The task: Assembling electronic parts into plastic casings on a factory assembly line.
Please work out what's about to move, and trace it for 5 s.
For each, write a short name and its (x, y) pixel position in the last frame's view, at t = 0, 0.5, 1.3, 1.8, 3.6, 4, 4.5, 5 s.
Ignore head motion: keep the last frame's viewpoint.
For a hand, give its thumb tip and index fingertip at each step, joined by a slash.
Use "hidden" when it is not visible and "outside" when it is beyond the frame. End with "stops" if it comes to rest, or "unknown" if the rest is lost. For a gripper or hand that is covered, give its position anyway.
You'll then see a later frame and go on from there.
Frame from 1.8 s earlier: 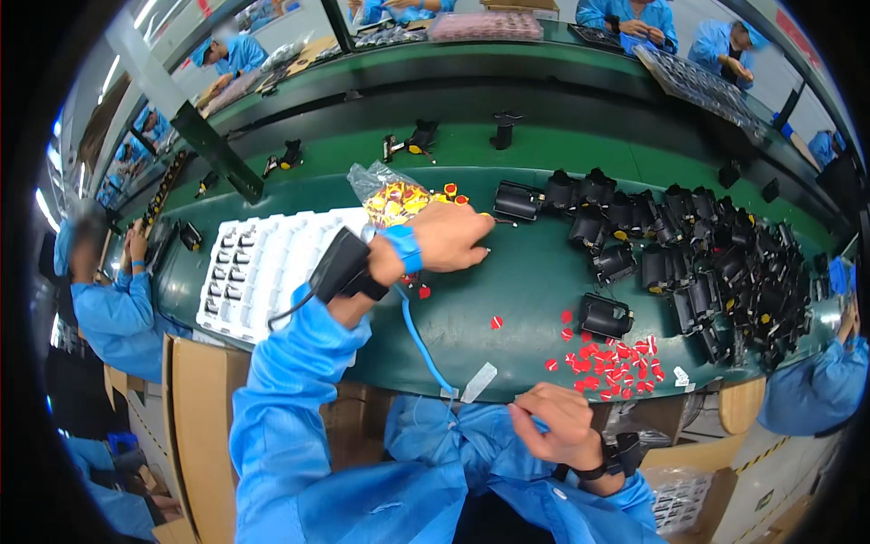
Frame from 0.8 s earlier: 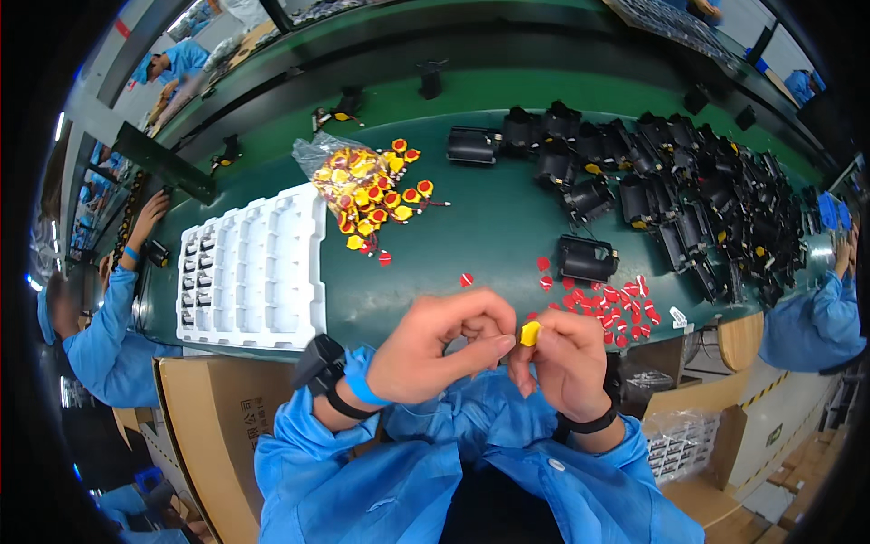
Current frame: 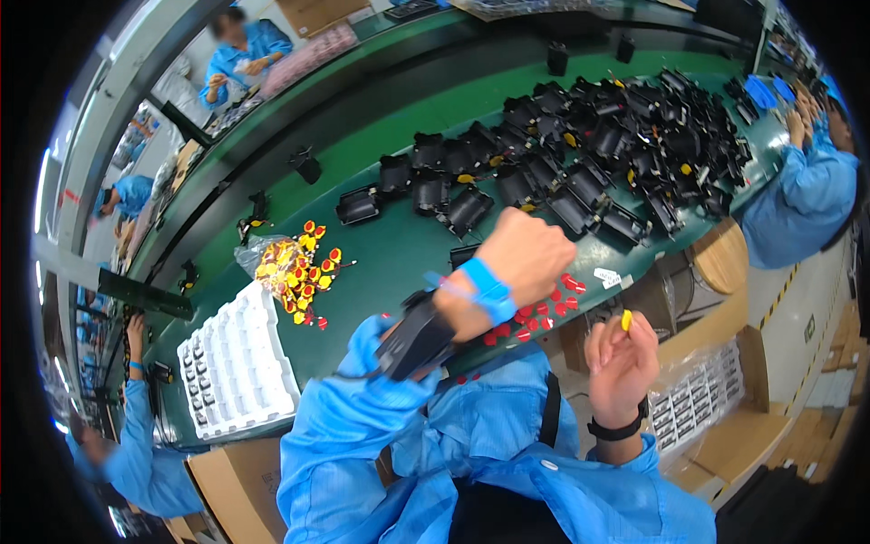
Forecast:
yellow coin battery with wire: (627, 320) (618, 322) (417, 309) (415, 327) (275, 202) stops
black plastic casing: (306, 166) (337, 203) (405, 278) (399, 288) (279, 185) stops
small black and silver module: hidden hidden hidden hidden (206, 390) (252, 392) (395, 381) (373, 395)
left hand: (543, 268)/(540, 255) (305, 113)/(286, 148) (419, 324)/(410, 297) (419, 343)/(409, 315) (208, 406)/(203, 401) (357, 392)/(355, 373) (438, 395)/(435, 370) (434, 387)/(419, 356)
right hand: (639, 321)/(622, 345) (634, 321)/(620, 331) (433, 313)/(436, 310) (428, 330)/(438, 320) (387, 262)/(332, 263) (397, 400)/(326, 368) (458, 412)/(406, 356) (431, 412)/(387, 391)

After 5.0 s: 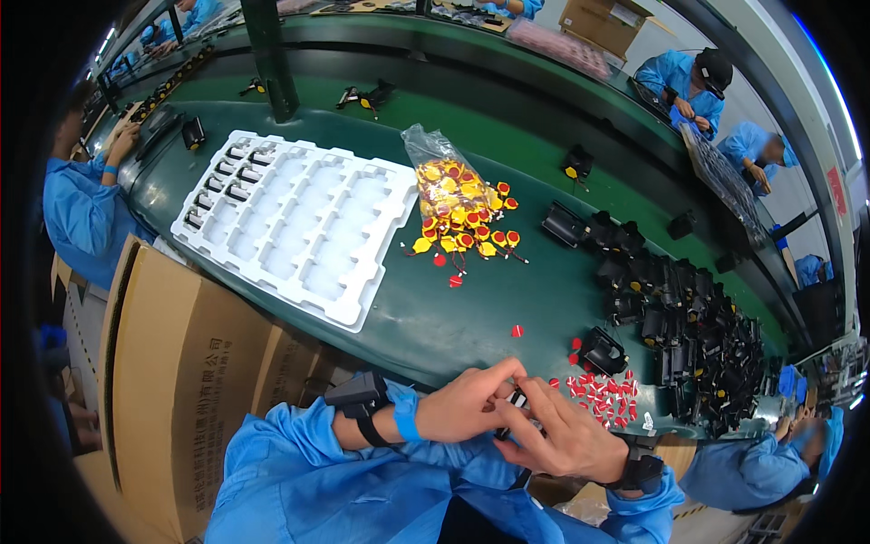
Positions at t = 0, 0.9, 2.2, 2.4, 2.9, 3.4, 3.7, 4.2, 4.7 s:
small black and silver module: (514, 405) (536, 147) (518, 141) stops
yellow coin battery with wire: hidden hidden hidden hidden (465, 297) (510, 376) (519, 386) (511, 424) (526, 427)
left hand: (518, 418)/(524, 384) (499, 434)/(502, 420) (245, 195)/(248, 178) (335, 227)/(337, 212) (445, 305)/(441, 315) (502, 394)/(498, 391) (519, 375)/(510, 391) (506, 415)/(500, 431) (520, 433)/(524, 426)
right hand: (509, 438)/(507, 403) (533, 162)/(537, 130) (506, 429)/(506, 423) (485, 434)/(487, 427) (497, 432)/(502, 415) (522, 383)/(520, 375) (527, 386)/(528, 380) (519, 430)/(526, 420) (535, 424)/(516, 436)

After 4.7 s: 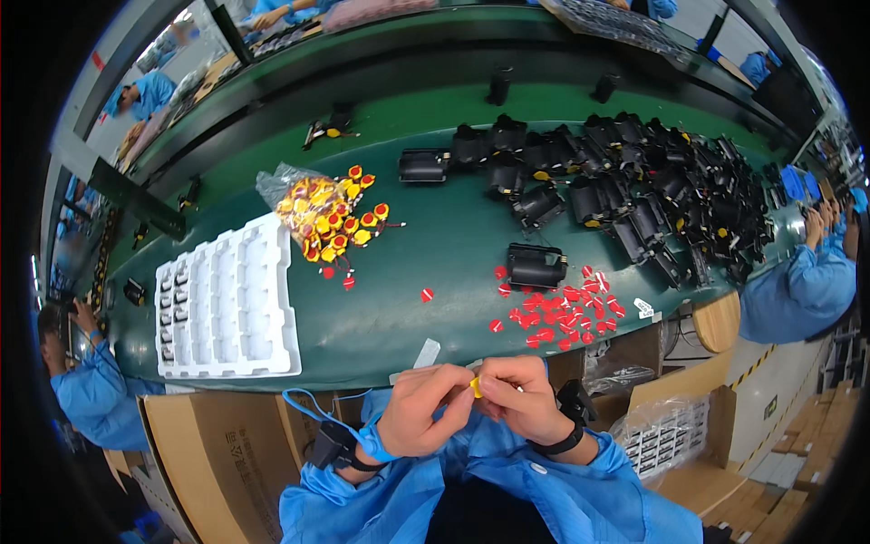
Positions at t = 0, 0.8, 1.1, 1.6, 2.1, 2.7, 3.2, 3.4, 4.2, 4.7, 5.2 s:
yellow coin battery with wire: (476, 388) (653, 347) (673, 350) (646, 294) (626, 285) (503, 300) (485, 315) (494, 327) (449, 151) (436, 108) (362, 124)
black plastic casing: (499, 87) (499, 87) (499, 87) (499, 87) (495, 78) (488, 254) (464, 263) (469, 274) (371, 229) (442, 92) (375, 110)
left hand: (469, 397)/(472, 388) (572, 308)/(573, 297) (565, 298)/(563, 282) (486, 80)/(480, 81) (504, 109)/(488, 102) (501, 314)/(497, 288) (497, 331)/(480, 305) (490, 345)/(474, 330) (376, 331)/(372, 254) (184, 324)/(181, 307) (208, 316)/(203, 298)
right hand: (482, 380)/(475, 399) (658, 345)/(637, 371) (678, 348)/(656, 369) (637, 294)/(629, 298) (632, 286)/(620, 299) (513, 300)/(520, 298) (499, 317)/(511, 309) (492, 330)/(497, 248) (416, 231)/(367, 181) (461, 104)/(441, 65) (473, 370)/(432, 347)

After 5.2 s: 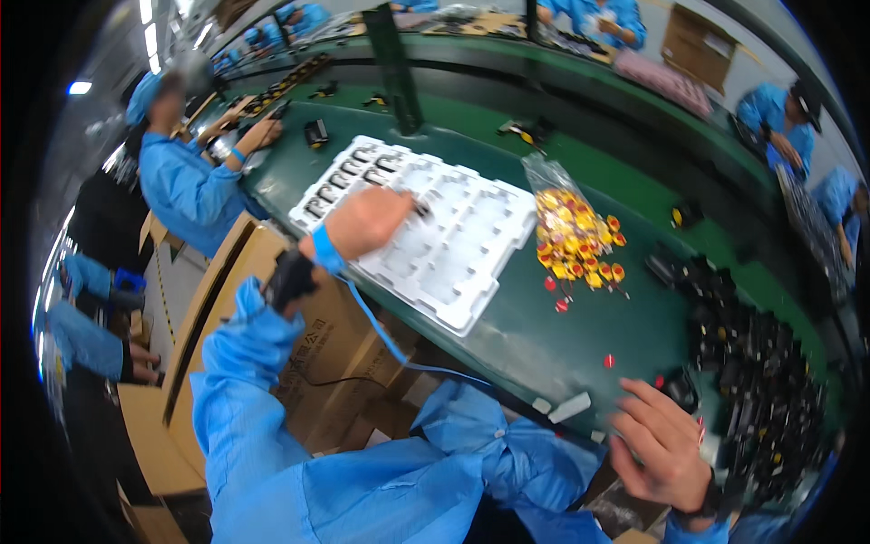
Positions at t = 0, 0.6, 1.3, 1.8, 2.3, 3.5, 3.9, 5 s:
small black and silver module: (420, 208) (571, 446) (548, 427) (641, 167) (643, 181) stops
left hand: (397, 225)/(409, 208) (556, 431)/(567, 420) (567, 449)/(572, 424) (540, 441)/(542, 436) (532, 450)/(534, 445) (562, 269)/(564, 260) (599, 277)/(595, 274) (646, 320)/(644, 324)
right hand: (620, 441)/(619, 409) (568, 465)/(586, 418) (557, 454)/(550, 440) (629, 186)/(638, 148) (537, 433)/(559, 408) (603, 447)/(624, 460) (645, 328)/(653, 334) (667, 333)/(660, 356)

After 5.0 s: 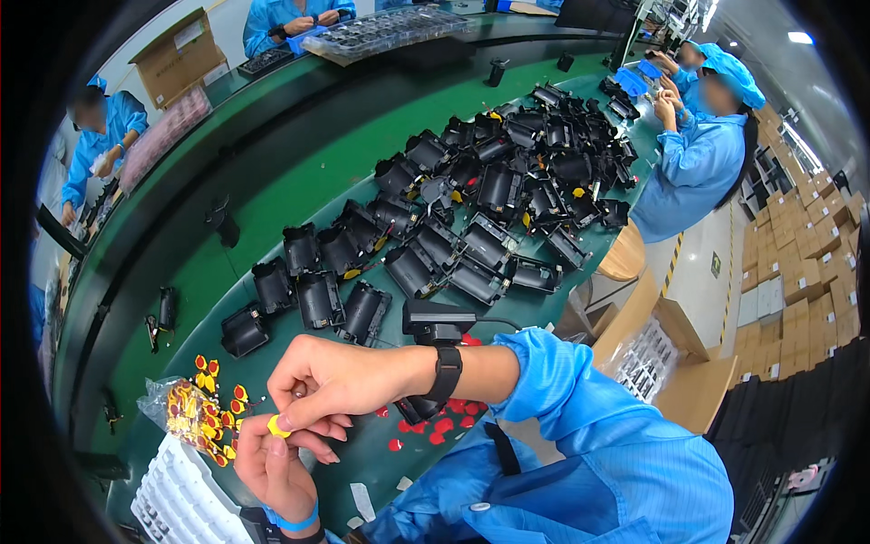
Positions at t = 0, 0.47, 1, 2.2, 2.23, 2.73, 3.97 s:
yellow coin battery with wire: (279, 426) (278, 422) (276, 431) (303, 260) (309, 250) (305, 253) (304, 288)
red adhesive backing disc: hidden hidden hidden (317, 402) (318, 408) (378, 405) hidden
left hand: (268, 435)/(283, 415) (269, 435)/(281, 419) (273, 439)/(273, 424) (316, 418)/(316, 417) (319, 421)/(319, 418) (388, 436)/(373, 426) (164, 259)/(162, 282)
right hand: (283, 425)/(314, 431) (278, 419)/(309, 428) (277, 426)/(301, 432) (308, 254)/(313, 280) (319, 233)/(321, 260) (315, 241)/(321, 264) (309, 278)/(315, 294)

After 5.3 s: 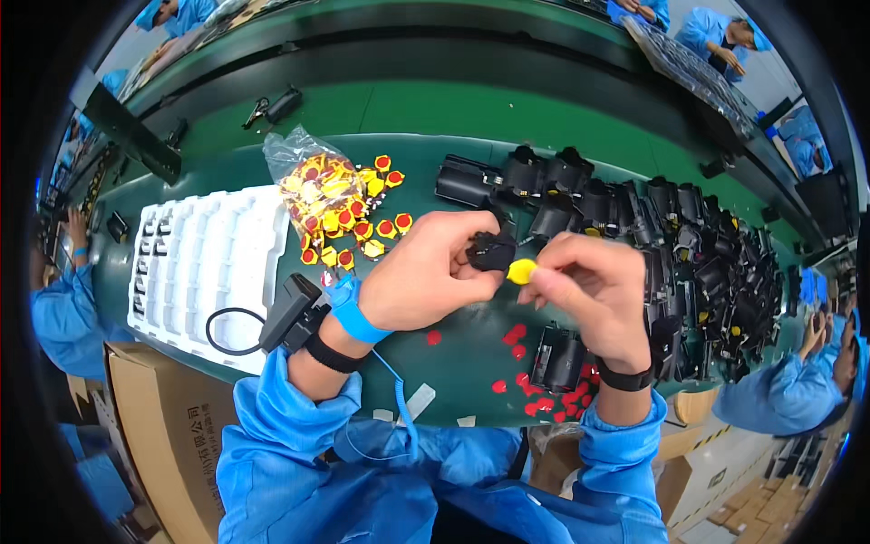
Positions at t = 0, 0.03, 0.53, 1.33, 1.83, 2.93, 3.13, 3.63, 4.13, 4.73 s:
yellow coin battery with wire: (522, 271) (511, 274) (500, 286) (492, 158) (487, 108) (433, 113) stops
black plastic casing: (492, 249) (486, 251) (484, 260) (540, 278) (485, 87) (442, 97) stops
small black and silver module: hidden hidden hidden hidden hidden (173, 231) (169, 235) (482, 301) (483, 317) (470, 307)
left hand: (493, 280)/(492, 252) (489, 282)/(487, 256) (493, 306)/(493, 279) (521, 308)/(520, 289) (488, 285)/(483, 264) (165, 251)/(168, 241) (162, 253)/(162, 242) (453, 329)/(487, 301) (456, 318)/(483, 295) (500, 314)/(499, 295)
right hand: (536, 268)/(535, 270) (525, 276)/(527, 275) (508, 288)/(517, 289) (538, 303)/(542, 195) (501, 111)/(490, 62) (537, 329)/(523, 305) (521, 299)/(508, 277) (490, 357)/(469, 259) (480, 358)/(470, 275) (474, 348)/(459, 271)

